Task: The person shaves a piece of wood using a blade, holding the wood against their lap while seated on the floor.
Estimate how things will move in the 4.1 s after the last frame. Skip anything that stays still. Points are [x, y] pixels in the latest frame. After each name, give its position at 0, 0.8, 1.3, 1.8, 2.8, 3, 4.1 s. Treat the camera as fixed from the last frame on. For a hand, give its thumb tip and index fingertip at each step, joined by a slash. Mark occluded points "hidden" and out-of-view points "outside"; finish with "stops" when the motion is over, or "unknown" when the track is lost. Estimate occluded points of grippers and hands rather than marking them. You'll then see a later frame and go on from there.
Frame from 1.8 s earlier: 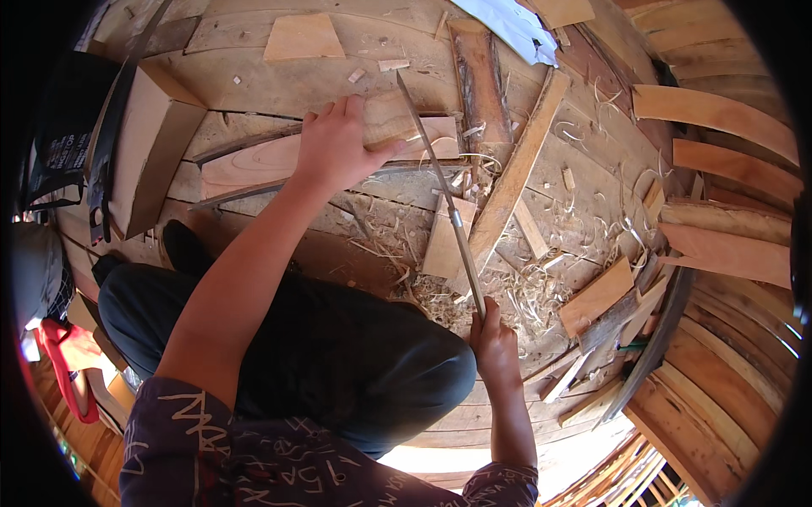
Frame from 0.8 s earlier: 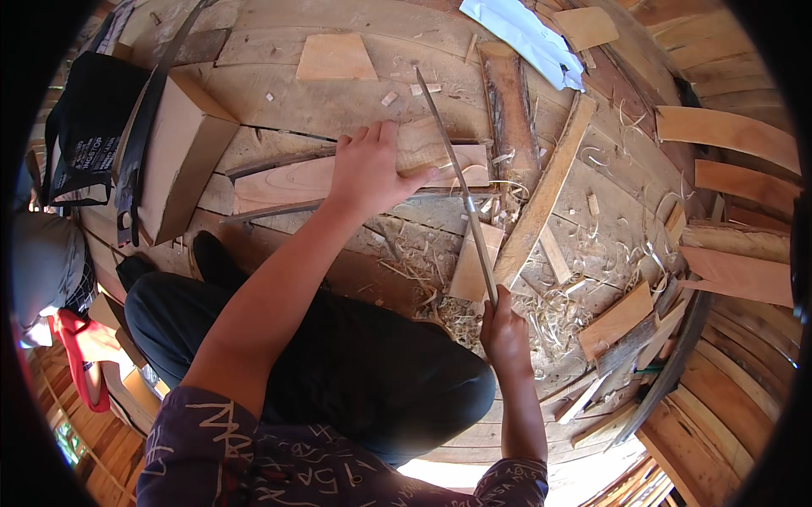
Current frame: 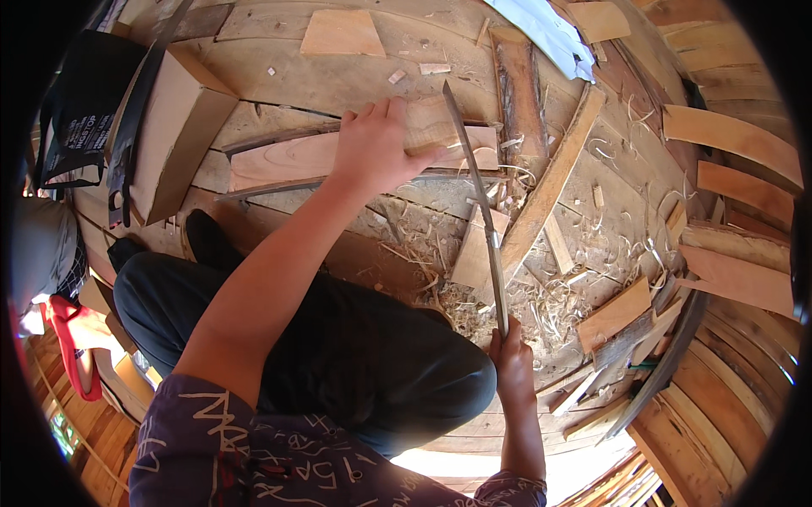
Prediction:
long-handled pull saw: [492, 234] [480, 150] [483, 162] [483, 173] [499, 210] [487, 145] [488, 146]
right hand: [496, 327]/[506, 312] [494, 268]/[502, 253] [493, 283]/[501, 268] [493, 289]/[501, 274] [499, 311]/[509, 297] [498, 271]/[506, 258] [501, 269]/[508, 255]

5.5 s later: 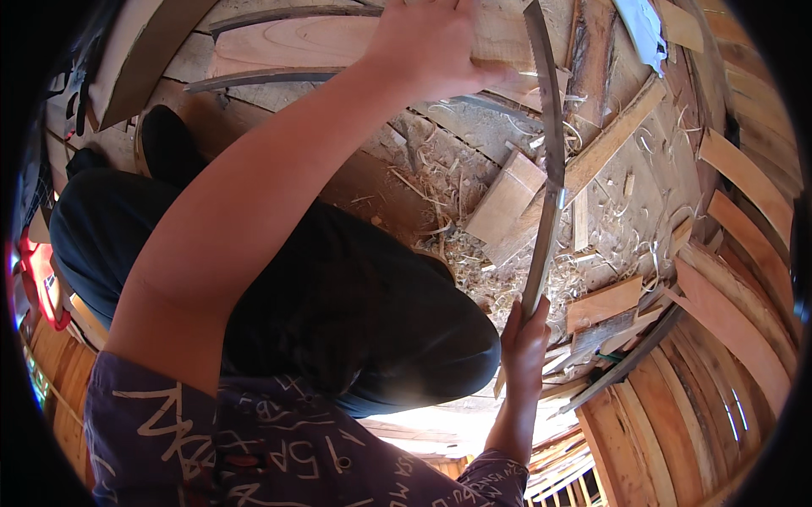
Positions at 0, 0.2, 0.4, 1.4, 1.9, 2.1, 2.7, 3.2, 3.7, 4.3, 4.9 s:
long-handled pull saw: [554, 193] [545, 158] [550, 131] [551, 163] [552, 202] [548, 134] [541, 169] [548, 203] [558, 133] [558, 109] [555, 113]
right hand: [518, 297]/[530, 289] [513, 277]/[527, 266] [517, 263]/[530, 250] [518, 288]/[531, 277] [511, 310]/[526, 302] [517, 265]/[530, 253] [510, 278]/[521, 267] [505, 311]/[518, 298] [517, 265]/[528, 252] [518, 245]/[531, 233] [510, 242]/[519, 236]

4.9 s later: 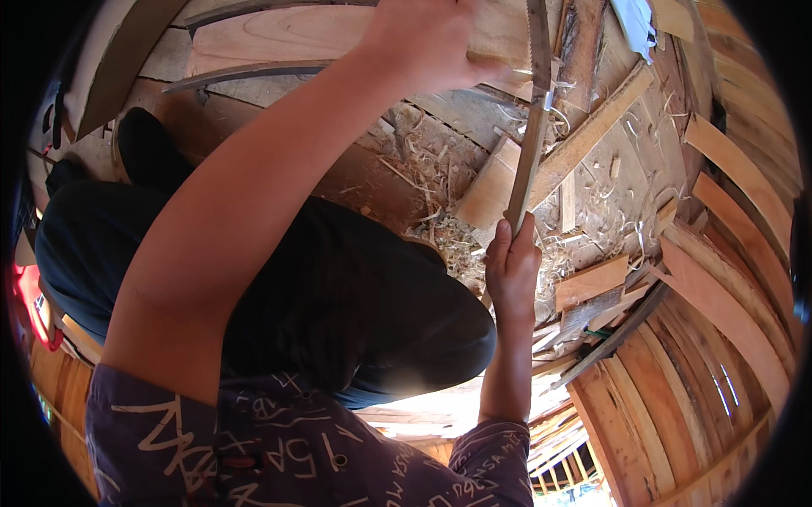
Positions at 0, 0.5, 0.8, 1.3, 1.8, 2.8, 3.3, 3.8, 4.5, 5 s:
long-handled pull saw: [542, 98] [533, 104] [545, 100] [546, 94] [540, 94] [541, 106] [545, 155] [551, 161] [554, 186] [548, 157]
right hand: [499, 226]/[508, 220] [515, 162]/[525, 143] [522, 136]/[531, 136] [522, 126]/[534, 122] [518, 128]/[532, 123] [520, 140]/[533, 137] [524, 188]/[538, 177] [528, 193]/[541, 185] [530, 212]/[542, 203] [526, 192]/[538, 184]

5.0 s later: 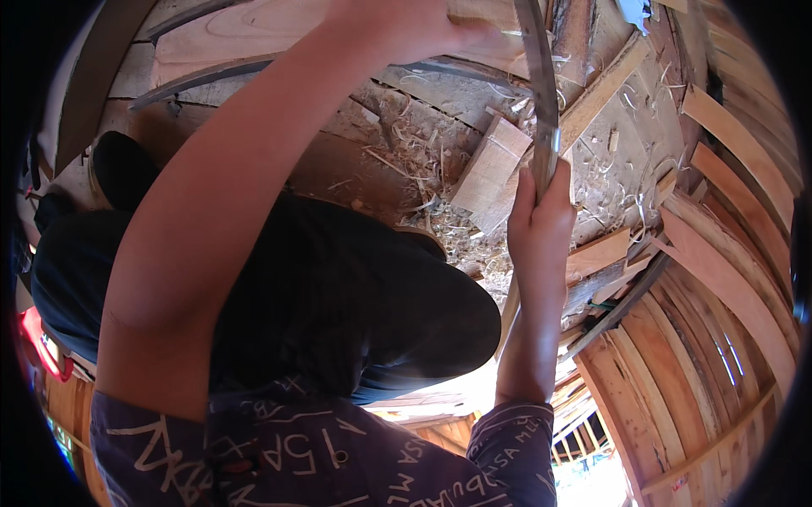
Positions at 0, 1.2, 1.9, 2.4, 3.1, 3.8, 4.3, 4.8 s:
long-handled pull saw: [547, 137] [553, 141] [551, 182] [542, 89] [548, 154] [543, 80] [541, 45] [549, 186]
left hand: [485, 29]/outside [491, 28]/outside [487, 34]/outside [492, 46]/outside [497, 32]/outside [497, 32]/outside [495, 36]/outside [501, 32]/outside
right hand: [524, 175]/[538, 166] [525, 179]/[540, 166] [522, 209]/[535, 200] [518, 148]/[536, 133] [517, 203]/[532, 190] [519, 130]/[534, 115] [519, 104]/[541, 92] [524, 226]/[540, 211]

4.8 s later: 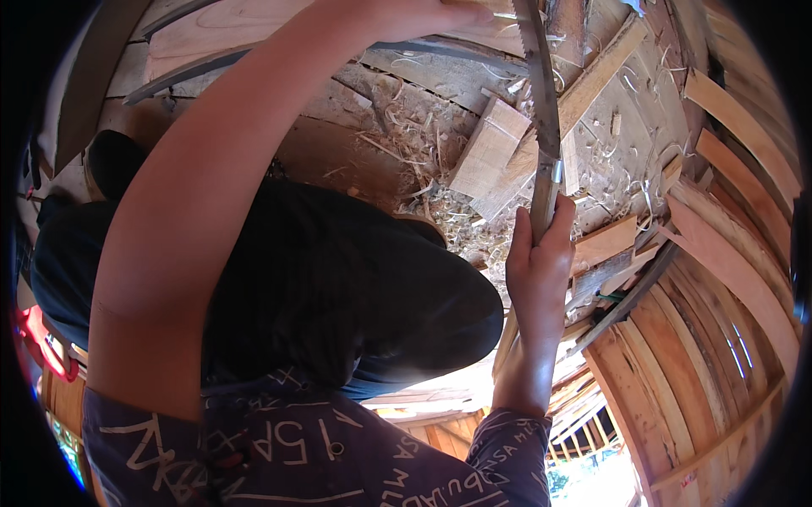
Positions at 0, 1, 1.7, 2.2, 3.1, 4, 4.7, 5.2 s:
long-handled pull saw: [549, 167] [552, 151] [553, 192] [534, 30] [539, 53] [546, 98] [536, 62] [552, 120]
left hand: [490, 11]/outside [488, 9]/outside [487, 5]/outside [484, 12]/outside [483, 7]/outside outside outside [477, 10]/outside
right hand: [525, 209]/[541, 193] [528, 196]/[544, 180] [526, 229]/[542, 216] [520, 91]/[539, 76] [524, 112]/[541, 95] [524, 154]/[542, 135] [520, 123]/[539, 106] [528, 175]/[547, 157]

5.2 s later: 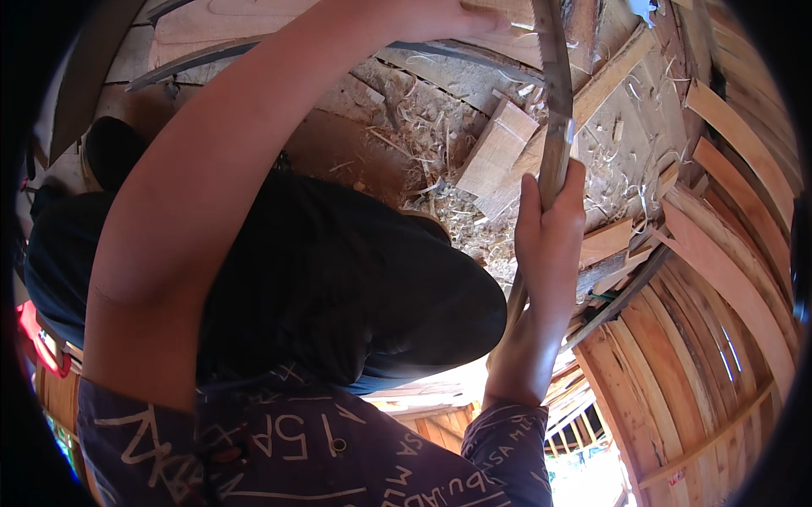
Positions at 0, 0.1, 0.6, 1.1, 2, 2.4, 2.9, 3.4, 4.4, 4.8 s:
long-handled pull saw: [560, 127] [560, 79] [571, 236] [513, 285] [514, 294] [513, 295] [514, 295] [514, 295] [463, 394] [437, 408]
short pale wooden board: [497, 6] [496, 11] outside hidden [128, 200] [211, 103] [260, 125] [298, 110] [251, 284] [211, 313]
left hand: [494, 14]/outside [500, 27]/outside outside unknown
right hand: [534, 179]/[553, 161] [534, 132]/[556, 116] [531, 275]/[550, 268] [466, 307]/[497, 307] [471, 310]/[499, 308] [472, 307]/[499, 306] [472, 308]/[496, 309] [473, 308]/[499, 307] [427, 402]/[474, 404] [422, 420]/[451, 419]

